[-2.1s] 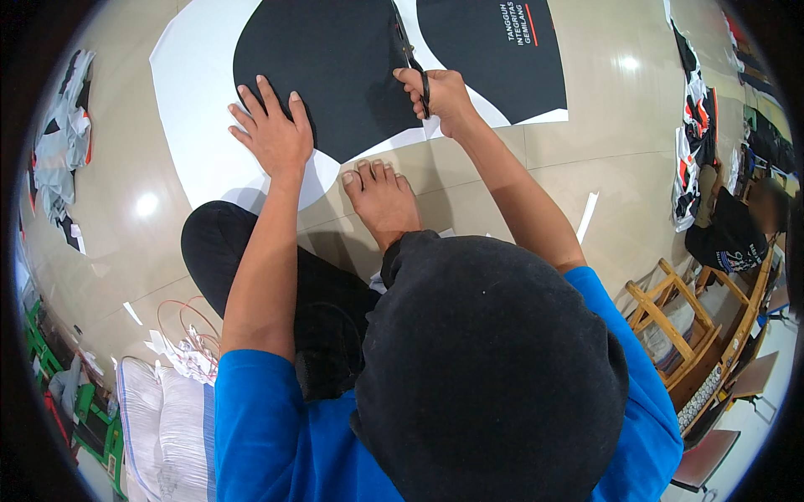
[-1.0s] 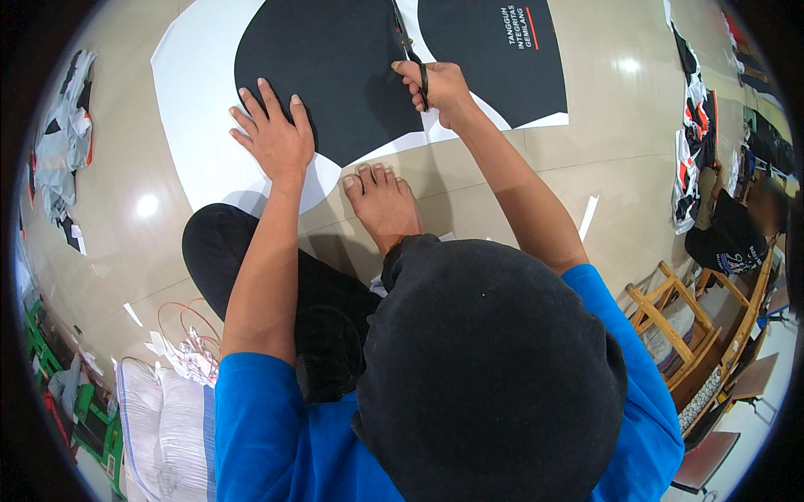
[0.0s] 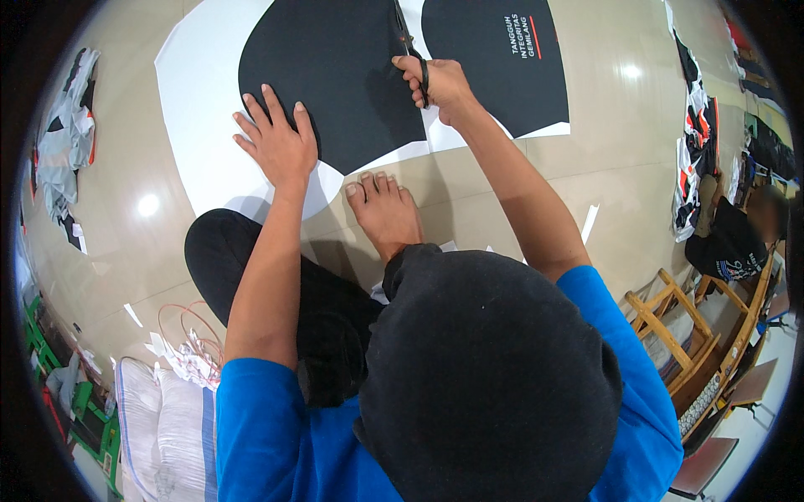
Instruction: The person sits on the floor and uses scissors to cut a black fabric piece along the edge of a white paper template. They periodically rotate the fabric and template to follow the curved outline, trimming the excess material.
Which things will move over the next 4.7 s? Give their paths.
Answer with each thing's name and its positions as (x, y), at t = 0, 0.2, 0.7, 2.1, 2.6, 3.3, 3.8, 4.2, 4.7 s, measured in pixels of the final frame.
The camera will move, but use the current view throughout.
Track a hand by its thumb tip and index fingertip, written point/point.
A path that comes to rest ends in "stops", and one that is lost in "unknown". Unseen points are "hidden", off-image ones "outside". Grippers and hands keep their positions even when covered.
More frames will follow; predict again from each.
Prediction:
black scissors: (408, 44) (408, 44) (408, 42) (401, 22) (401, 23) (396, 10) (397, 10) outside (395, 2)
right hand: (394, 62)/(409, 78) (394, 64)/(408, 79) (394, 61)/(408, 76) (385, 38)/(401, 54) (387, 40)/(402, 54) (384, 29)/(397, 45) (385, 30)/(398, 43) (382, 18)/(393, 33) (381, 21)/(392, 34)

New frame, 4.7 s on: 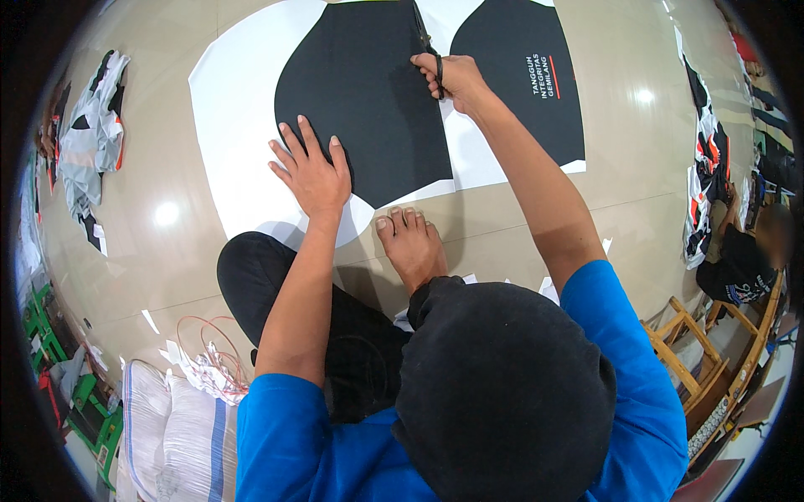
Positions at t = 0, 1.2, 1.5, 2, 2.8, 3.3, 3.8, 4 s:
black scissors: (426, 43) (423, 34) (423, 29) (428, 22) (549, 256) stops
right hand: (411, 60)/(421, 72) (408, 50)/(420, 61) (407, 44)/(419, 58) (414, 41)/(426, 57) (521, 261)/(536, 277) (512, 273)/(527, 281) (556, 195)/(569, 190) (563, 150)/(587, 149)

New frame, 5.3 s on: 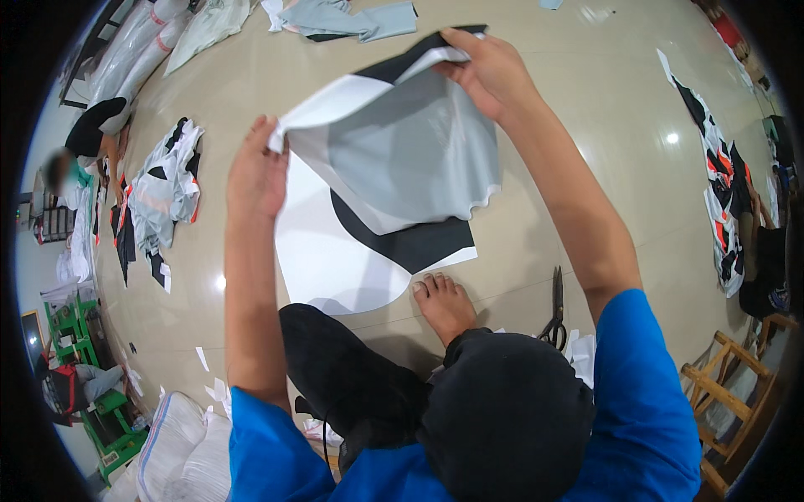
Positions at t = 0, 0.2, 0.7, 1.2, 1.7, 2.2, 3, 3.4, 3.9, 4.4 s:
black and white fabric panel with printed text: (396, 141) (358, 101) (359, 156) (383, 171) (387, 177) (387, 181) (388, 187) stops
left hand: (269, 118)/(267, 114) (215, 87)/(215, 84) (295, 212)/(281, 200) (354, 243)/(336, 227) (352, 252)/(334, 235) (354, 262)/(337, 241) (353, 266)/(337, 244) stops
right hand: (451, 28)/(442, 29) outside (454, 143)/(442, 156) (460, 210)/(460, 219) (468, 214)/(471, 228) (470, 221)/(476, 230) (472, 227)/(479, 232) stops

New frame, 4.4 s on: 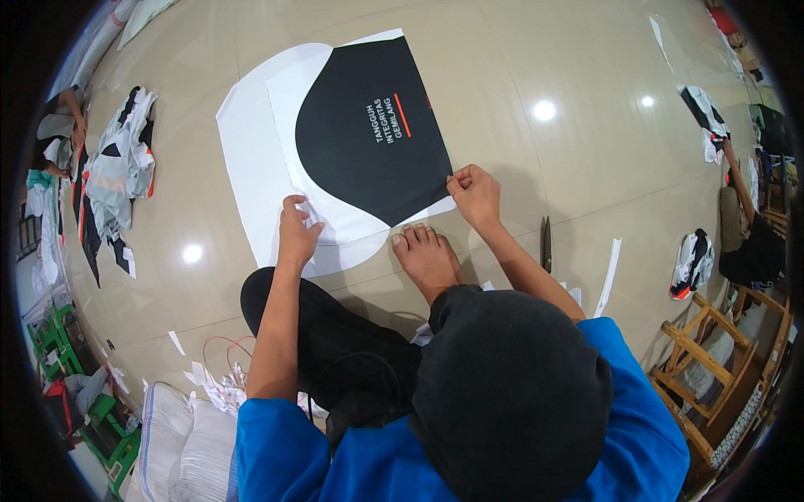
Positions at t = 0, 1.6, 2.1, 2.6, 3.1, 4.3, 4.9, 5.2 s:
left hand: (321, 226)/(302, 199) (318, 228)/(299, 203) (316, 218)/(298, 196) (316, 220)/(299, 197) (317, 222)/(298, 198) (333, 186)/(295, 180) (269, 193)/(244, 194) (276, 182)/(250, 182)
right hand: (451, 178)/(457, 182) (458, 195)/(463, 187) (456, 187)/(462, 182) (457, 186)/(463, 182) (458, 188)/(463, 182) (399, 130)/(400, 103) (400, 42)/(398, 32) (398, 39)/(401, 33)

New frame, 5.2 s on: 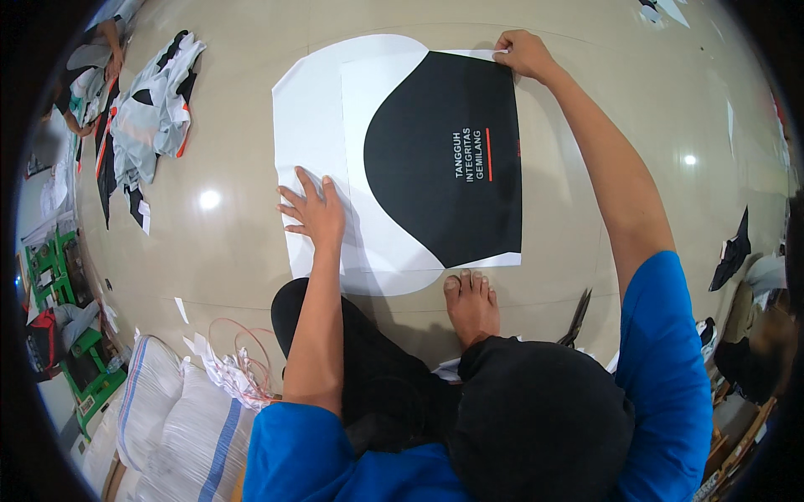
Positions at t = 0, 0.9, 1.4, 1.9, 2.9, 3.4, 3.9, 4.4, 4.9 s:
black and white fabric panel with printed text: (430, 156) (538, 162) (538, 174) (540, 174) (455, 205) (451, 201) (430, 182) stops
plain black and white fabric panel: (315, 151) (503, 62) (524, 86) (540, 88) (473, 94) (465, 81) (431, 68) (434, 75) (434, 75)
left hand: (326, 180)/(296, 170) (431, 158)/(418, 146) (461, 231)/(447, 228) (458, 223)/(439, 218) (357, 252)/(331, 227) (322, 139)/(312, 119) (292, 133)/(284, 112) (431, 180)/(420, 138) (525, 248)/(525, 204)
right hand: (494, 59)/(498, 52) (629, 199)/(629, 202) (621, 223)/(623, 226) (619, 227)/(619, 229) (548, 270)/(553, 266) (575, 129)/(590, 120) (549, 90)/(557, 88) (564, 186)/(572, 175) (556, 336)/(570, 333)

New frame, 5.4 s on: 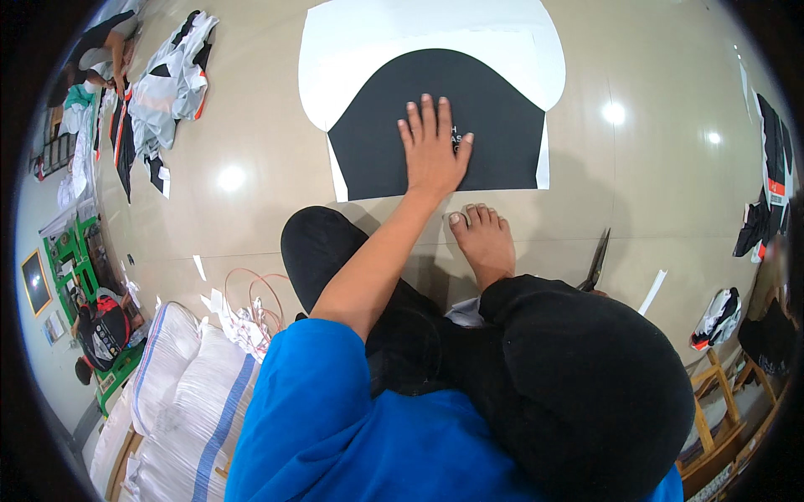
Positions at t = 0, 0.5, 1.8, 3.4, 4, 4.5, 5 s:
black scissors: (595, 267) (582, 257) hidden hidden (545, 229) (541, 228) (537, 224)
left hand: (470, 137)/(442, 101) (417, 120)/(380, 97) unknown
right hand: (457, 226)/(465, 215) (467, 236)/(477, 231) unknown

